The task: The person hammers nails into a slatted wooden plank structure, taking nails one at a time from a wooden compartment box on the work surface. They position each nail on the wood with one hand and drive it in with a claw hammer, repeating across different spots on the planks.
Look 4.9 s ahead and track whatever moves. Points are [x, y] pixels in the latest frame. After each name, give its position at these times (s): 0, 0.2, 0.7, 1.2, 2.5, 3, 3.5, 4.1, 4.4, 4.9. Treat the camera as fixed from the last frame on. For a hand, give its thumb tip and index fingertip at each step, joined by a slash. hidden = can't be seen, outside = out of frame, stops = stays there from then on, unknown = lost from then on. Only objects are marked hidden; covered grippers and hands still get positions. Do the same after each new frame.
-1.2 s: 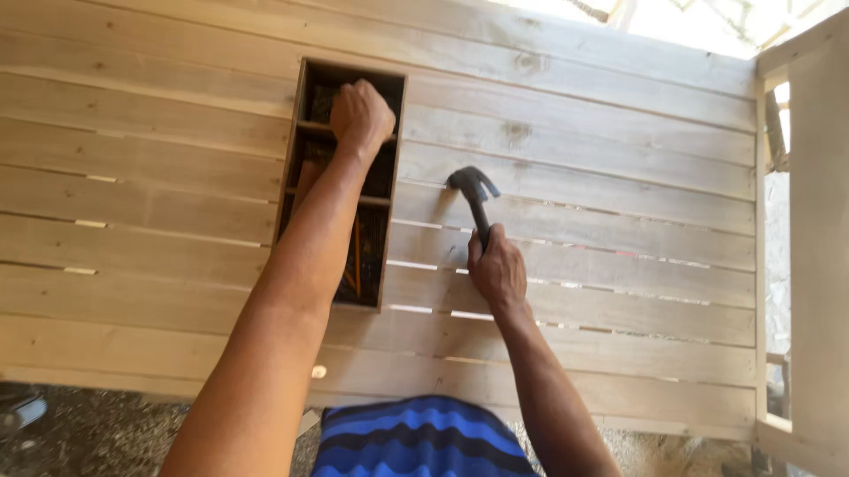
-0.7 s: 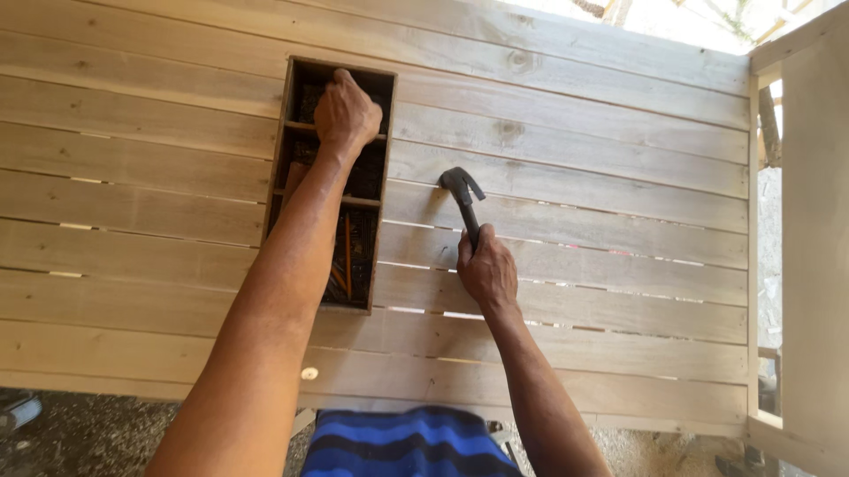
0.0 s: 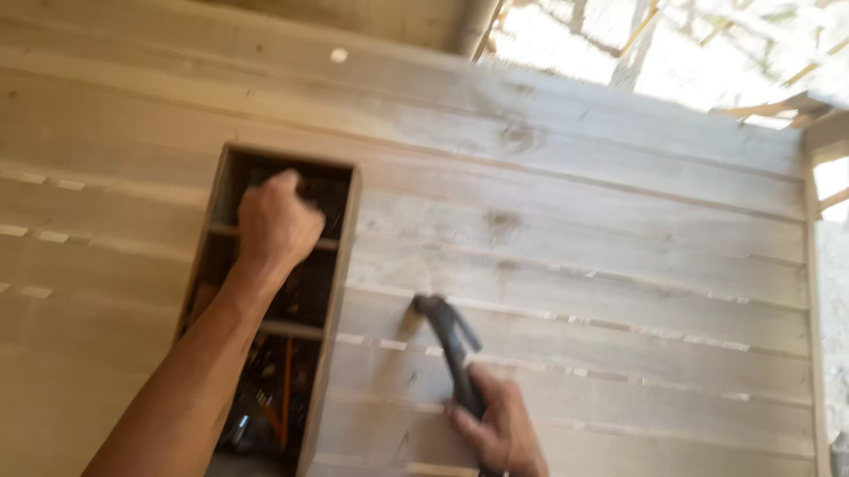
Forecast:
black claw hammer: [458, 367] [455, 372] [452, 373] [456, 374] [546, 92] [524, 97] [528, 94] [490, 110] [493, 108] [491, 133]
small metal nail: hidden hidden hidden [371, 260] [461, 95] [460, 99] [462, 105] hidden hidden hidden
left hand: [301, 200]/[298, 201] [311, 197]/[304, 200] [396, 229]/[394, 229] [376, 265]/[375, 261] [464, 96]/[459, 97] [464, 101]/[461, 100] [437, 112]/[438, 79] [437, 102]/[440, 74] [435, 101]/[437, 70] [425, 123]/[421, 94]
right hand: [450, 405]/[464, 394] [451, 417]/[464, 391] [453, 413]/[453, 380] [449, 404]/[464, 401] [533, 113]/[542, 135] [513, 117]/[519, 136] [514, 112]/[526, 126] [488, 134]/[499, 142] [490, 123]/[502, 124] [485, 152]/[500, 158]

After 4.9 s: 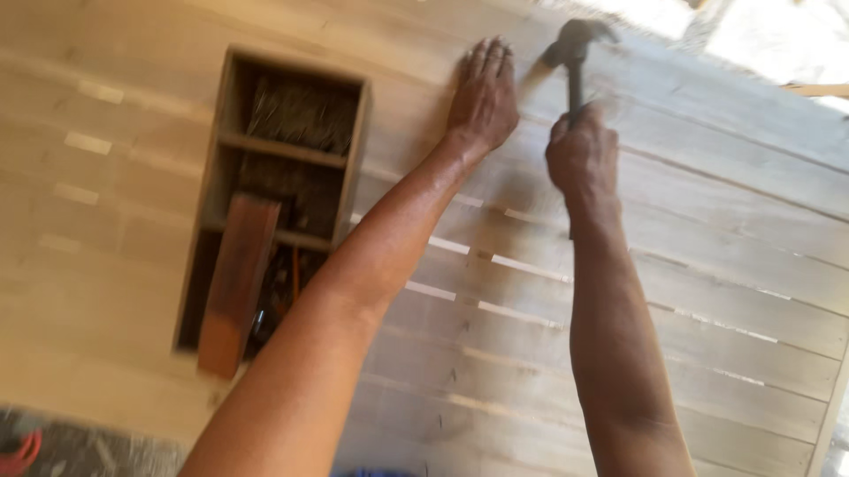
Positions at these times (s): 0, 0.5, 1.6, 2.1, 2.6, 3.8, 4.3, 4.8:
black claw hammer: [574, 93] [508, 190] [508, 184] [515, 179] [514, 186] [561, 246] [627, 164] [603, 131]
left hand: [506, 73]/[506, 39] [323, 96]/[317, 98] [328, 80]/[331, 72] unknown
right hand: [564, 113]/[577, 121] [497, 212]/[512, 215] [500, 208]/[511, 211] [504, 198]/[519, 203] [505, 205]/[515, 211] [543, 252]/[552, 270] [601, 180]/[607, 204] [582, 151]/[595, 171]

